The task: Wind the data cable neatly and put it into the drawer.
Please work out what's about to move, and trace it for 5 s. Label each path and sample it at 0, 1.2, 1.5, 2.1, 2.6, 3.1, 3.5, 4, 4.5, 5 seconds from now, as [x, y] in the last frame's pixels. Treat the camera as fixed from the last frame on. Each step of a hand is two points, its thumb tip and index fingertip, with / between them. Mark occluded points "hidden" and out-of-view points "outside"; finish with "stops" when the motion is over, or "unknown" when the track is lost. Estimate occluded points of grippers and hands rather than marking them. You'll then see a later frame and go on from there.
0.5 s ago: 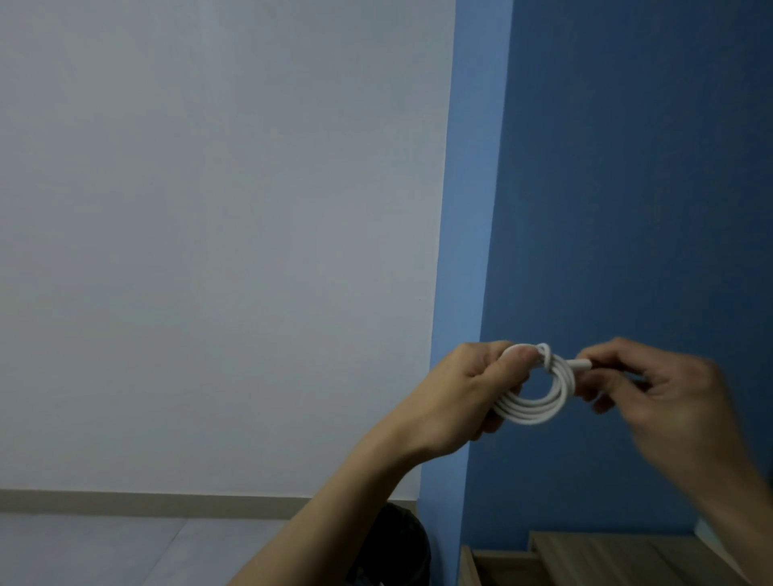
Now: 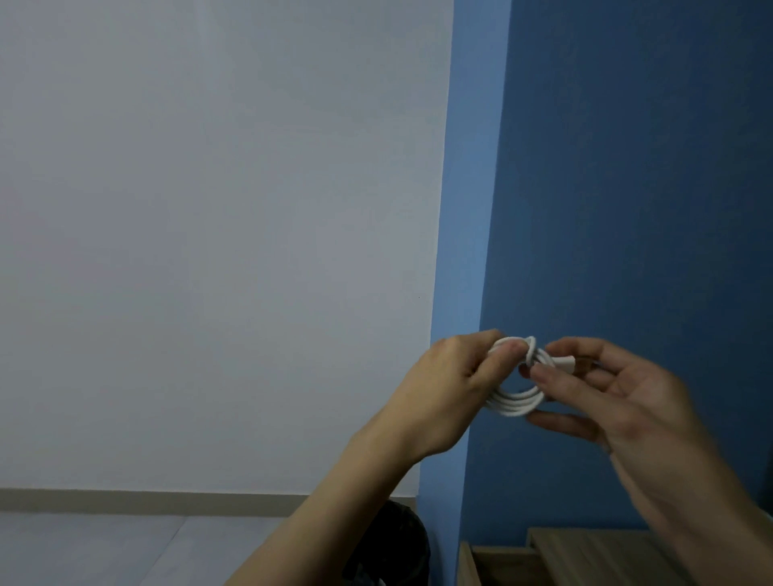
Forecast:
white coiled data cable: [517, 377] [521, 363] [523, 367] [518, 385] [544, 391] [554, 422] [561, 473] outside outside outside
left hand: [525, 342]/[513, 383] [515, 362]/[496, 340] [494, 356]/[507, 333] [494, 370]/[519, 355] [528, 390]/[543, 330] [540, 394]/[545, 362] [553, 455]/[562, 429] [544, 572]/[552, 571] outside outside
right hand: [563, 407]/[535, 361] [553, 376]/[550, 357] [542, 371]/[540, 354] [567, 374]/[561, 356] [545, 381]/[547, 370] [603, 436]/[561, 377] [602, 493]/[556, 439] [567, 578]/[551, 575] outside outside

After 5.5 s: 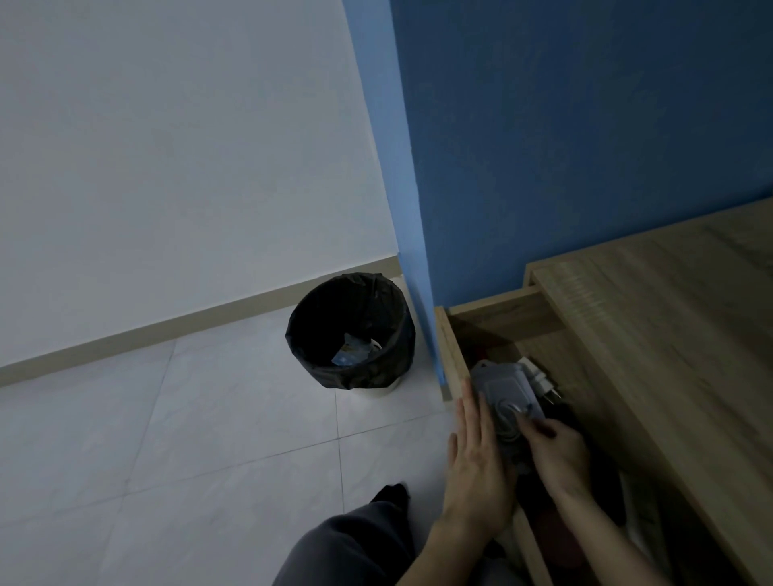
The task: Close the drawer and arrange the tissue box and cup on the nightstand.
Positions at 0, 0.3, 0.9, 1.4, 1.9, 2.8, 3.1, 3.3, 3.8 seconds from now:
white coiled data cable: [508, 419] [526, 405] [526, 405] hidden hidden hidden hidden hidden hidden
wooden drawer: [529, 447] [529, 445] [633, 455] [667, 428] hidden hidden hidden hidden hidden
left hand: [518, 442]/[478, 385] [516, 450]/[479, 386] [575, 386]/[515, 355] [639, 354]/[566, 350] outside outside outside outside outside
right hand: [517, 415]/[518, 423] [554, 402]/[558, 389] [749, 435]/[737, 425] outside/[772, 430] outside outside outside outside outside

